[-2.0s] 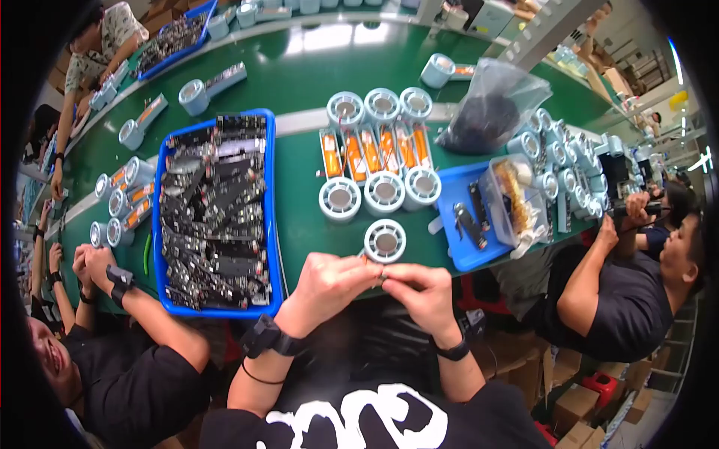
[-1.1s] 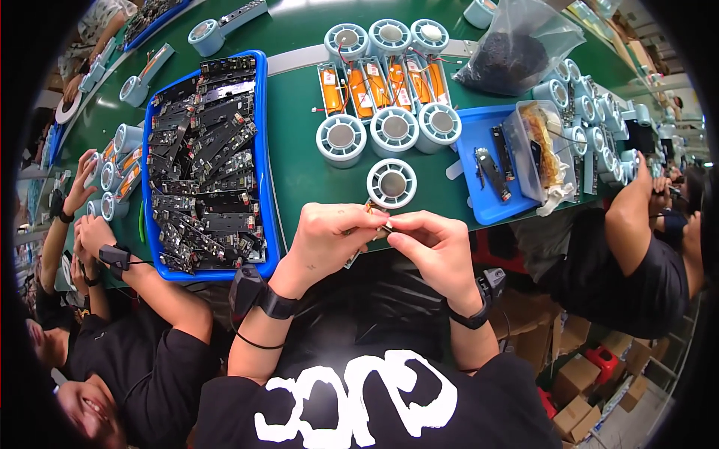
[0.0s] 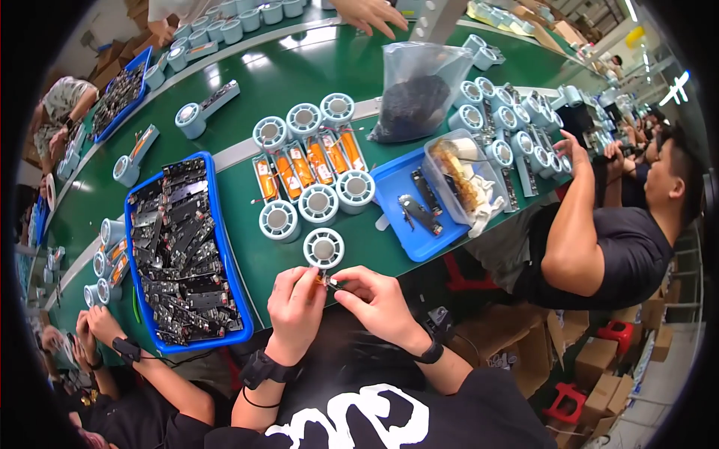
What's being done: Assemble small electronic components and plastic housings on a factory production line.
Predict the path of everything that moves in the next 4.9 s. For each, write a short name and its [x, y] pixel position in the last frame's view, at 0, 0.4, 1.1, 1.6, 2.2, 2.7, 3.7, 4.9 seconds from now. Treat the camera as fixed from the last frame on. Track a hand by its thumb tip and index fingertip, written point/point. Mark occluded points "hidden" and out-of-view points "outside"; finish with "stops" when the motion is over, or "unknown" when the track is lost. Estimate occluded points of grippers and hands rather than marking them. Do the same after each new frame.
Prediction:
light blue handheld fan housing with orange battery: [322, 259] [322, 259] [318, 267] [317, 267] [320, 267] [315, 268] [313, 268] [261, 61]
narrow black circuit board: [335, 286] [339, 277] [346, 283] [339, 288] [343, 293] [330, 293] [336, 282] [275, 61]
left hand: [321, 283]/[317, 270] [319, 280]/[315, 266] [321, 286]/[319, 274] [322, 287]/[320, 274] [326, 294]/[326, 273] [321, 308]/[324, 287] [178, 385]/[192, 400] [200, 360]/[210, 368]
right hand: [339, 295]/[335, 278] [343, 283]/[338, 268] [349, 285]/[345, 271] [343, 291]/[340, 272] [341, 291]/[342, 273] [332, 287]/[331, 272] [333, 279]/[338, 281] [265, 70]/[285, 53]

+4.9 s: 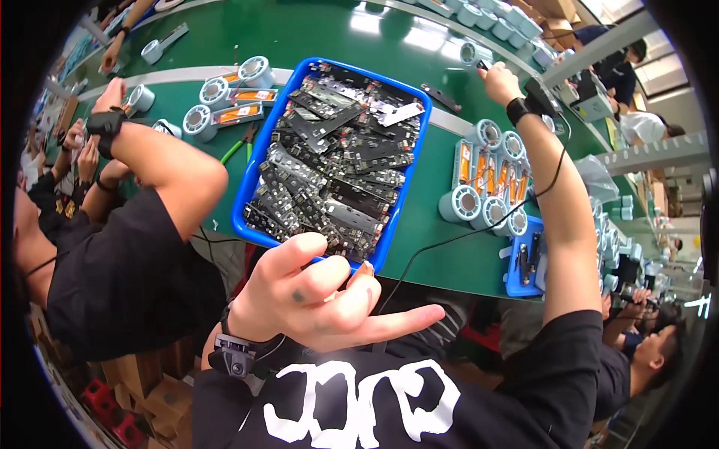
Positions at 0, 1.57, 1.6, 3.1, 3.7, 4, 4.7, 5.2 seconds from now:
light blue handheld fan housing with orange battery: [476, 58] [578, 157] stops
narrow black circuit board: [483, 67] [579, 168] [579, 168] [579, 168] [579, 168] [579, 168] hidden hidden
narrow black circuit board: [442, 98] [449, 183] [447, 196] [378, 278] [368, 271] [390, 262] [387, 257] [396, 253]
light blue handheld fan housing with orange battery: [461, 194] [461, 194] [461, 194] [461, 194] [454, 218] [451, 261] [464, 257] [483, 265]
left hand: [379, 285]/[428, 303] outside outside [407, 275]/[405, 251] [391, 268]/[405, 249] [411, 267]/[416, 250] [418, 262]/[423, 240] [419, 248]/[426, 233]
right hand: [475, 68]/[494, 69] [476, 214]/[443, 165] [474, 219]/[445, 168] [397, 298]/[410, 280] [434, 240]/[451, 215] [426, 286]/[445, 265] [448, 279]/[470, 245] [473, 277]/[478, 252]

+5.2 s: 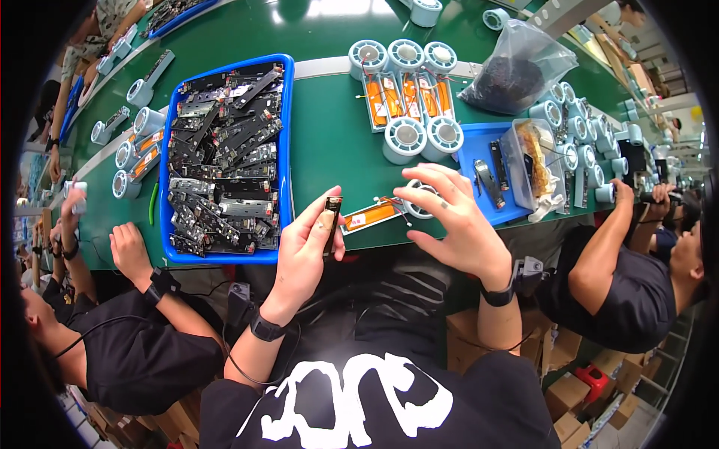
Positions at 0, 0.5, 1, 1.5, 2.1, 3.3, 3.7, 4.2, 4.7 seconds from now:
narrow black circuit board: [331, 222] [352, 215] [342, 198] [352, 213] [355, 238] [330, 215] [339, 232] [348, 226] [357, 226]
left hand: [329, 211]/[340, 190] [352, 207]/[361, 187] [346, 199]/[352, 175] [351, 217]/[359, 191] [356, 232]/[363, 213] [359, 218]/[340, 196] [341, 222]/[342, 193] [353, 230]/[358, 204] [361, 230]/[367, 208]
right hand: [418, 221]/[402, 190] [388, 197]/[390, 189] [379, 198]/[383, 199] [383, 212]/[382, 211] [390, 226]/[384, 214] [373, 221]/[373, 210] [376, 218]/[379, 213] stops

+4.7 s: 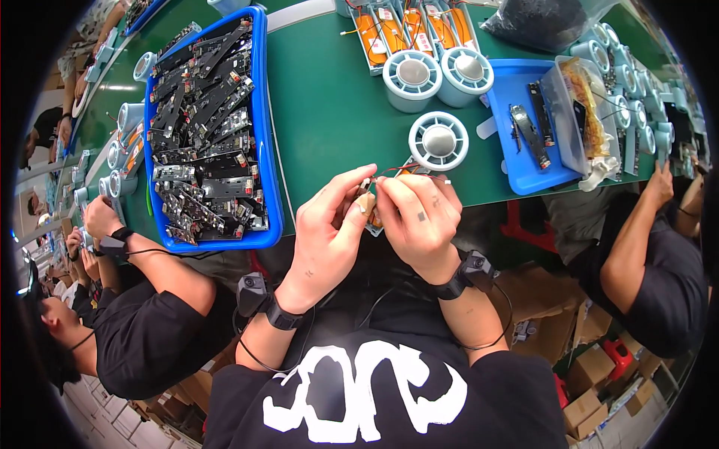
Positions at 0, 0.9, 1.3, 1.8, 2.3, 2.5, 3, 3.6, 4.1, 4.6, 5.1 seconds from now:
narrow black circuit board: [361, 195] [359, 190] [361, 190] [361, 189] [360, 189] [356, 192] [365, 208] [431, 210] [436, 214] [434, 215] [429, 216]
left hand: [366, 200]/[373, 171] [365, 188]/[377, 167] [365, 190]/[379, 168] [365, 197]/[382, 178] [367, 191]/[378, 166] [368, 199]/[366, 168] [365, 220]/[369, 189] [369, 193]/[384, 171] [388, 213]/[421, 201] [370, 218]/[398, 210] [381, 207]/[406, 217]
right hand: [382, 184]/[385, 181] [384, 183]/[386, 174] [388, 190]/[389, 177] [388, 194]/[395, 183] [391, 191]/[400, 178] [400, 196]/[415, 194] [402, 209]/[421, 189] [418, 229]/[421, 176] [436, 221]/[429, 164] [425, 230]/[426, 182] [401, 229]/[416, 187]

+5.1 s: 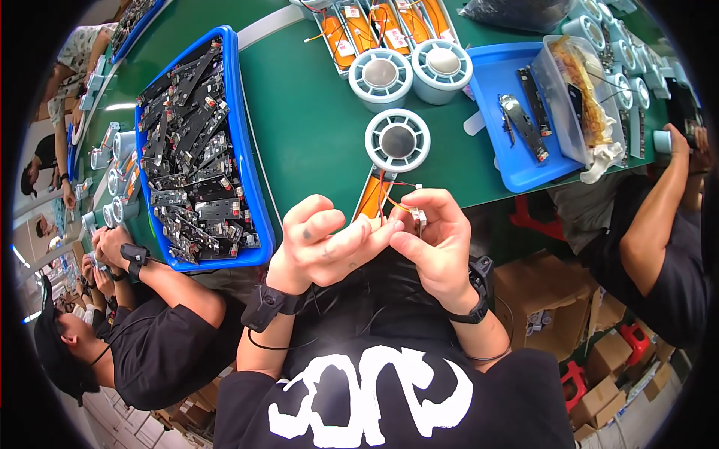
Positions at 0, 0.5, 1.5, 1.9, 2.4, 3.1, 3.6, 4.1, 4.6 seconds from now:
narrow black circuit board: [418, 223] [423, 213] [420, 218] [419, 217] [424, 209] [416, 213] [418, 211] stops
left hand: [370, 215]/[393, 226] [390, 221]/[395, 204] [401, 219]/[397, 207] [397, 216]/[397, 205] [393, 220]/[396, 205] [393, 217]/[391, 203] [391, 218]/[398, 203] [393, 218]/[399, 201] [394, 222]/[399, 211]
right hand: [389, 239]/[402, 194] [418, 229]/[420, 191] [414, 236]/[422, 206] [411, 236]/[420, 205] [420, 226]/[424, 197] [413, 229]/[418, 203] [416, 226]/[419, 204] stops

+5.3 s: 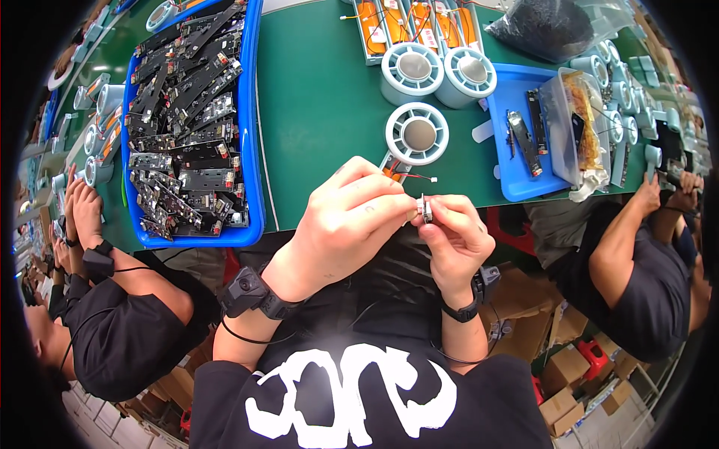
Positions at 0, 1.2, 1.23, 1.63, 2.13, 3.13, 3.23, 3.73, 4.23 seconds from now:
right hand: [415, 224]/[428, 200] [414, 228]/[417, 206] [414, 228]/[416, 206] [414, 224]/[414, 204] [415, 228]/[416, 204] [409, 228]/[411, 204] [409, 228]/[411, 204] [412, 232]/[411, 201] [417, 230]/[415, 200]

